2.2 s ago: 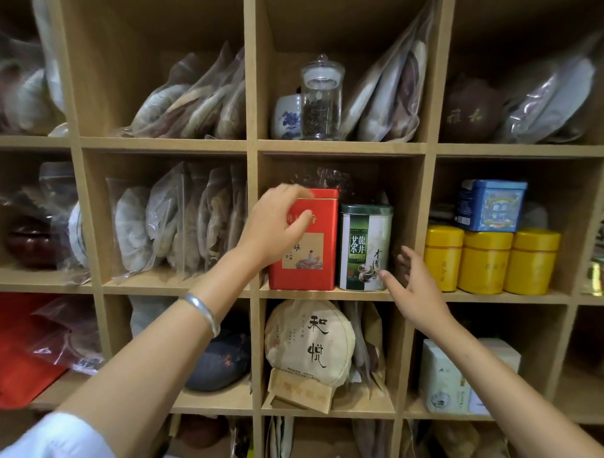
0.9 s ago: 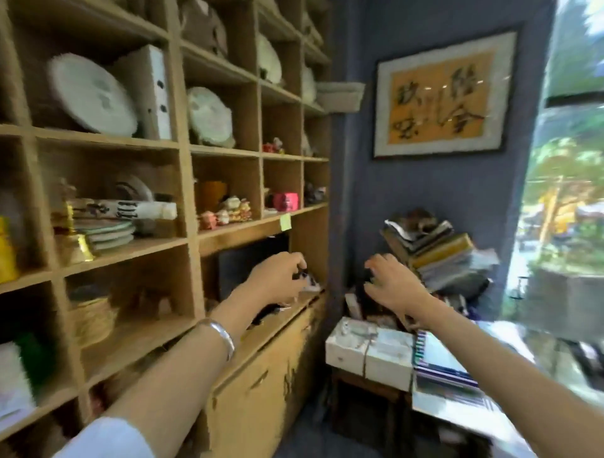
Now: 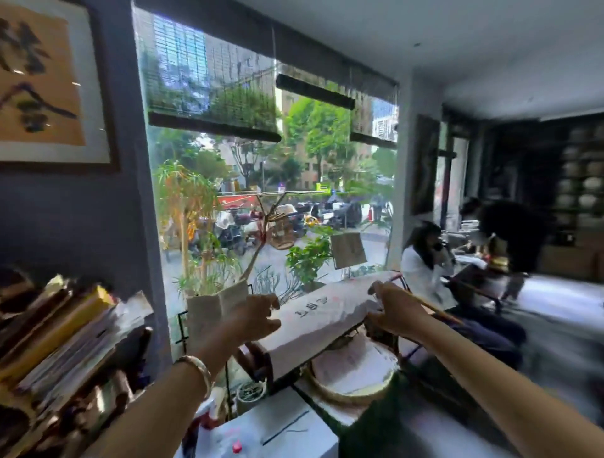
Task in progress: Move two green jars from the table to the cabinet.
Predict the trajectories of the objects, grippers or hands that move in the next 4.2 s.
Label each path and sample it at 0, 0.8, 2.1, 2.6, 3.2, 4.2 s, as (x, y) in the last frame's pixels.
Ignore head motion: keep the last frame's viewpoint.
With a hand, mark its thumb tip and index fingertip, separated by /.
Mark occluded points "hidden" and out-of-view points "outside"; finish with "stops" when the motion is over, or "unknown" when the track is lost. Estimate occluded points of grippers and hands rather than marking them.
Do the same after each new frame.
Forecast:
left hand: (279, 320)/(278, 308) (440, 279)/(442, 274) outside outside outside outside
right hand: (367, 311)/(370, 294) (485, 289)/(491, 281) outside outside outside outside

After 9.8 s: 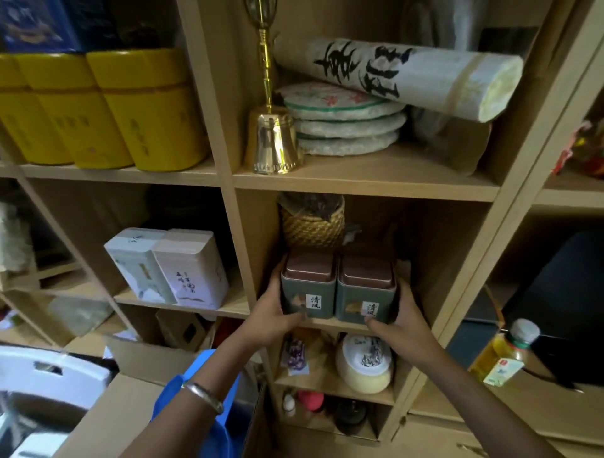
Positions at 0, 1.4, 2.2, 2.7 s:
right hand: (361, 318)/(380, 272) (369, 326)/(388, 277) stops

